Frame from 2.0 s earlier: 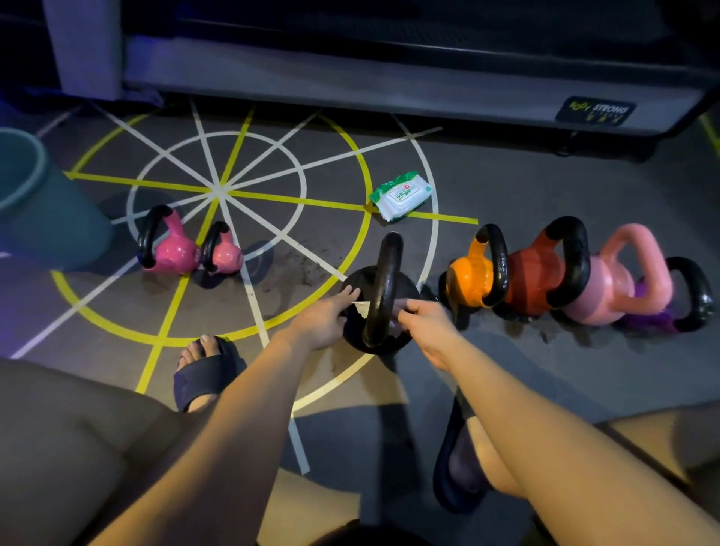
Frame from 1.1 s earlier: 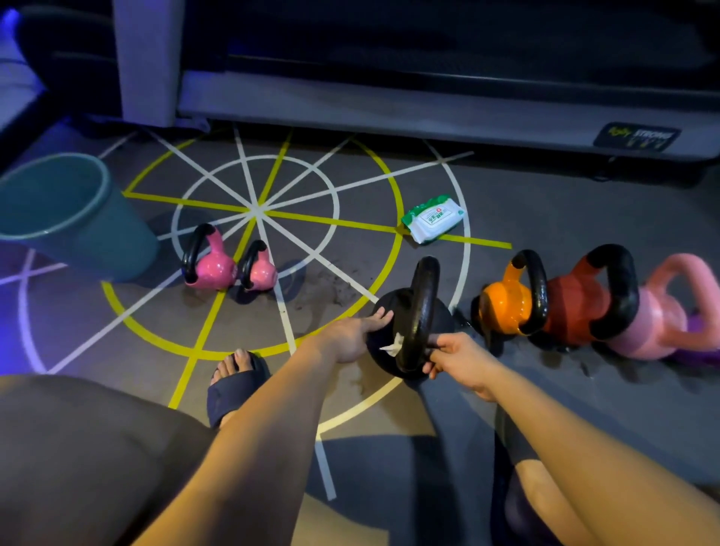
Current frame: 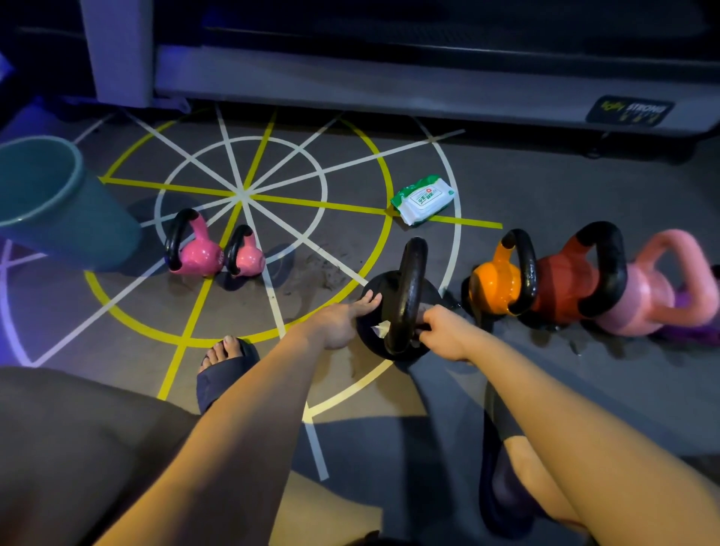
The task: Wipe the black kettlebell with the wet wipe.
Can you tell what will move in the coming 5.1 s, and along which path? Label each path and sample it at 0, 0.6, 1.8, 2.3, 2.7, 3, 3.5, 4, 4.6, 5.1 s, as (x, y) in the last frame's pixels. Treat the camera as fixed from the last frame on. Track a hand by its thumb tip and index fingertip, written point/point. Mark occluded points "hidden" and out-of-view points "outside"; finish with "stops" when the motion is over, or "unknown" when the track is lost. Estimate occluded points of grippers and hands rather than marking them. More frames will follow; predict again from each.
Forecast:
white wet wipe: (384, 329) (400, 331) (403, 320) (404, 300) (403, 321) (410, 277) (408, 280) (404, 306) (408, 294) (424, 290)
left hand: (345, 326)/(381, 294) (341, 328)/(382, 293) (344, 330)/(381, 296) (348, 330)/(382, 296) (353, 327)/(383, 295) (354, 329)/(383, 293) (351, 326)/(383, 293) (358, 328)/(382, 301) (359, 304)/(381, 298) (367, 299)/(380, 295)
right hand: (418, 335)/(406, 336) (417, 333)/(406, 329) (414, 324)/(400, 314) (420, 305)/(407, 296) (417, 322)/(402, 313) (424, 285)/(412, 276) (423, 282)/(411, 275) (418, 306)/(404, 302) (425, 307)/(408, 294) (424, 301)/(411, 283)

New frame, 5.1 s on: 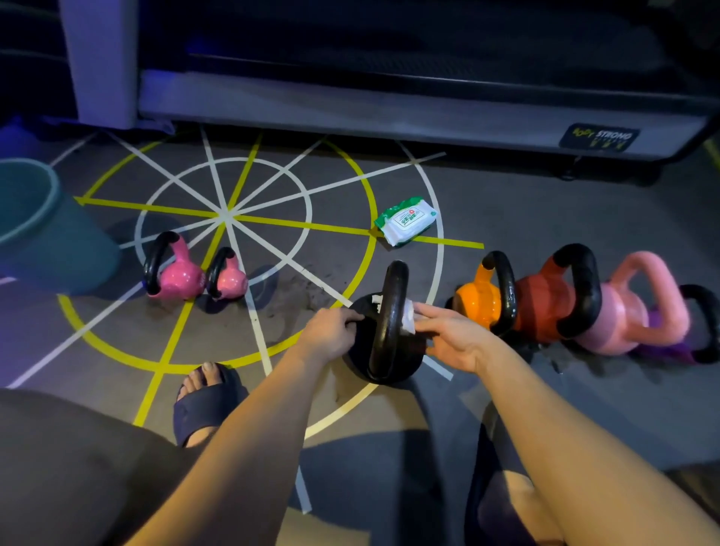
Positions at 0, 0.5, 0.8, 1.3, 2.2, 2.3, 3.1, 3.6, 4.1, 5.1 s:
white wet wipe: (405, 314) (409, 291) (407, 285) (407, 289) (410, 280) (411, 279) (410, 296) (385, 289) (380, 285) (391, 246)
left hand: (349, 323)/(362, 318) (372, 326)/(363, 291) (374, 325)/(364, 292) (375, 326)/(363, 291) (384, 278)/(384, 276) (387, 286)/(386, 277) (380, 292)/(380, 293) (379, 313)/(365, 292) (378, 324)/(361, 297) (384, 346)/(368, 319)
right hand: (405, 325)/(392, 307) (406, 294)/(399, 287) (410, 291)/(407, 280) (403, 302)/(403, 289) (413, 290)/(411, 278) (414, 288)/(414, 276) (408, 306)/(408, 297) (406, 295)/(407, 291) (414, 288)/(408, 287) (382, 246)/(391, 252)

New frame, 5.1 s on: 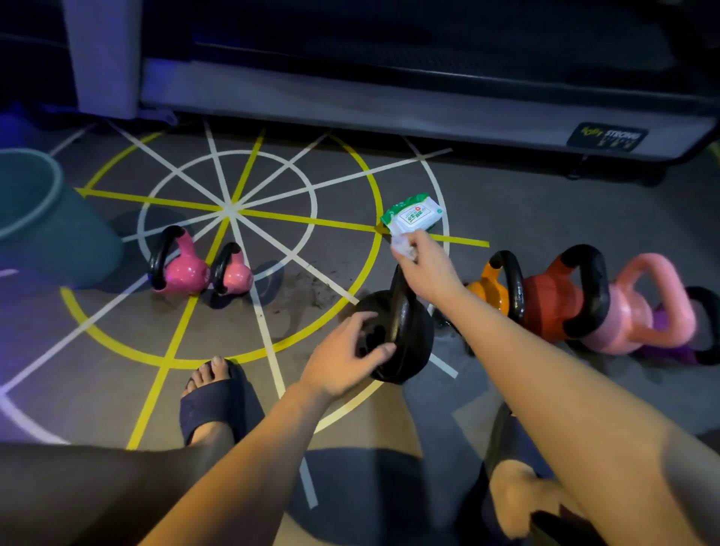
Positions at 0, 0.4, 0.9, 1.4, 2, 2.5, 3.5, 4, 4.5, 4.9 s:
white wet wipe: (403, 245) (390, 261) (442, 280) (477, 306) (438, 348) (431, 339) (431, 324) (436, 329) (415, 307) (398, 304)
left hand: (396, 346)/(379, 318) (412, 365)/(382, 353) (327, 299)/(325, 289) (364, 302)/(355, 262) (370, 313)/(368, 265) (375, 304)/(370, 265) (374, 300)/(370, 265) (373, 305)/(369, 265) (373, 294)/(369, 264) (369, 293)/(371, 264)
right hand: (394, 245)/(402, 251) (386, 263)/(399, 269) (436, 279)/(441, 296) (473, 312)/(487, 326) (460, 347)/(452, 339) (417, 347)/(428, 326) (413, 336)/(413, 312) (420, 326)/(428, 321) (412, 311)/(423, 310) (417, 317)/(416, 299)

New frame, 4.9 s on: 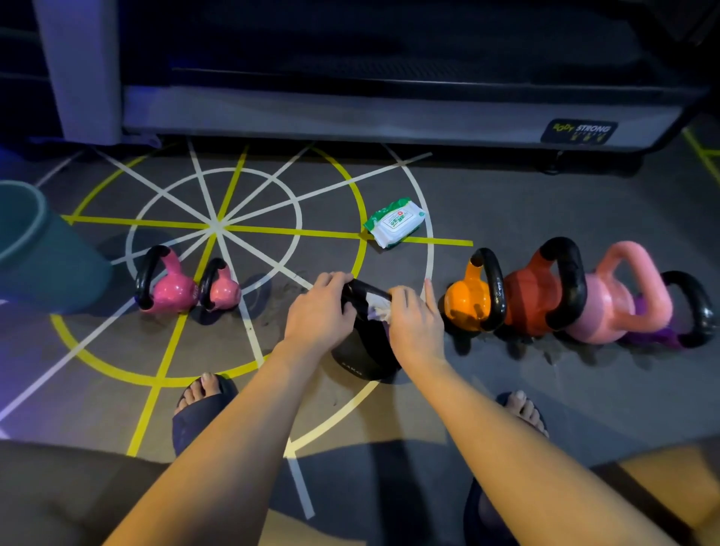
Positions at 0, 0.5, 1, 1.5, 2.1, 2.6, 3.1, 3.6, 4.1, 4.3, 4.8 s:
black kettlebell: (369, 330) (369, 330) (365, 331) (368, 336) (361, 337) (357, 331) (358, 333) (351, 330) (352, 332) (352, 336) (368, 335)
white wet wipe: (379, 307) (402, 311) (389, 308) (361, 300) (350, 291) (344, 281) (350, 293) (334, 297) (325, 293) (327, 292) (380, 302)
left hand: (348, 298)/(349, 270) (347, 307)/(345, 271) (347, 307)/(342, 270) (342, 310)/(346, 271) (328, 317)/(330, 268) (304, 320)/(299, 283) (307, 313)/(302, 278) (308, 329)/(319, 291) (308, 327)/(322, 286) (301, 315)/(297, 275) (367, 309)/(379, 286)
right hand: (399, 319)/(396, 301) (392, 320)/(407, 321) (382, 315)/(394, 315) (360, 317)/(355, 260) (368, 316)/(367, 279) (361, 314)/(362, 279) (339, 298)/(363, 269) (356, 287)/(356, 278) (343, 290)/(341, 275) (326, 318)/(317, 249) (380, 325)/(395, 290)

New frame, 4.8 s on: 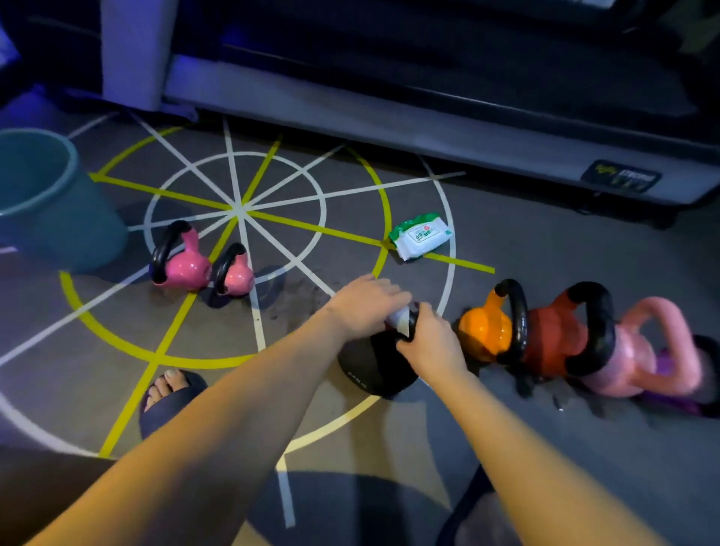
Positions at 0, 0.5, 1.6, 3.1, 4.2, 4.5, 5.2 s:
white wet wipe: (401, 319) (384, 308) (355, 319) (346, 324) (350, 327) (338, 314) (349, 321)
left hand: (387, 324)/(402, 302) (383, 288)/(371, 296) (369, 331)/(361, 323) (364, 350)/(356, 305) (371, 334)/(361, 314) (379, 335)/(345, 298) (371, 334)/(367, 316)
right hand: (398, 342)/(417, 309) (405, 331)/(412, 316) (423, 330)/(414, 287) (424, 331)/(422, 298) (423, 328)/(421, 285) (424, 329)/(421, 287) (423, 329)/(423, 291)

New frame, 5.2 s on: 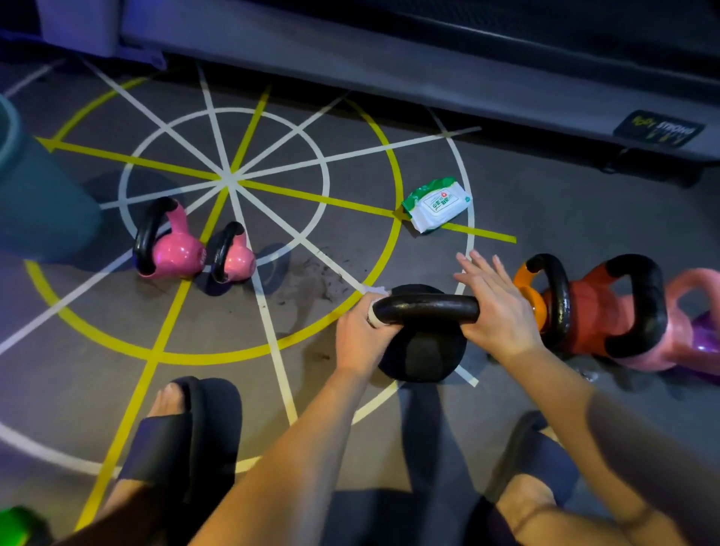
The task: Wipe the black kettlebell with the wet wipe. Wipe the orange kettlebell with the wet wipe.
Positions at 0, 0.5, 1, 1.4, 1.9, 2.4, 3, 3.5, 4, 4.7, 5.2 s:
black kettlebell: (422, 331) (422, 330) (422, 336) (427, 336) (407, 335) (321, 282) (291, 271) (307, 274) stops
white wet wipe: (375, 311) (368, 325) (355, 315) (394, 282) (382, 266) (321, 181) (225, 194) (255, 178) (483, 260) (475, 287) (404, 275)
orange kettlebell: (538, 302) (538, 302) (538, 302) (538, 302) (538, 302) (538, 302) (538, 302) (538, 302) (538, 302) (529, 310) (479, 340)
left hand: (400, 325)/(394, 304) (402, 327)/(381, 319) (374, 331)/(365, 327) (401, 274)/(417, 284) (380, 260)/(376, 283) (328, 168)/(330, 185) (219, 172)/(249, 195) (263, 168)/(278, 183) (488, 267)/(490, 278) (479, 294)/(485, 294) (405, 281)/(412, 283)
right hand: (457, 316)/(458, 274) (458, 319)/(457, 279) (431, 334)/(433, 299) (429, 327)/(442, 319) (401, 316)/(415, 313) (306, 255)/(318, 266) (277, 216)/(280, 220) (306, 226)/(325, 259) (569, 296)/(588, 298) (545, 269)/(544, 289) (481, 304)/(478, 312)

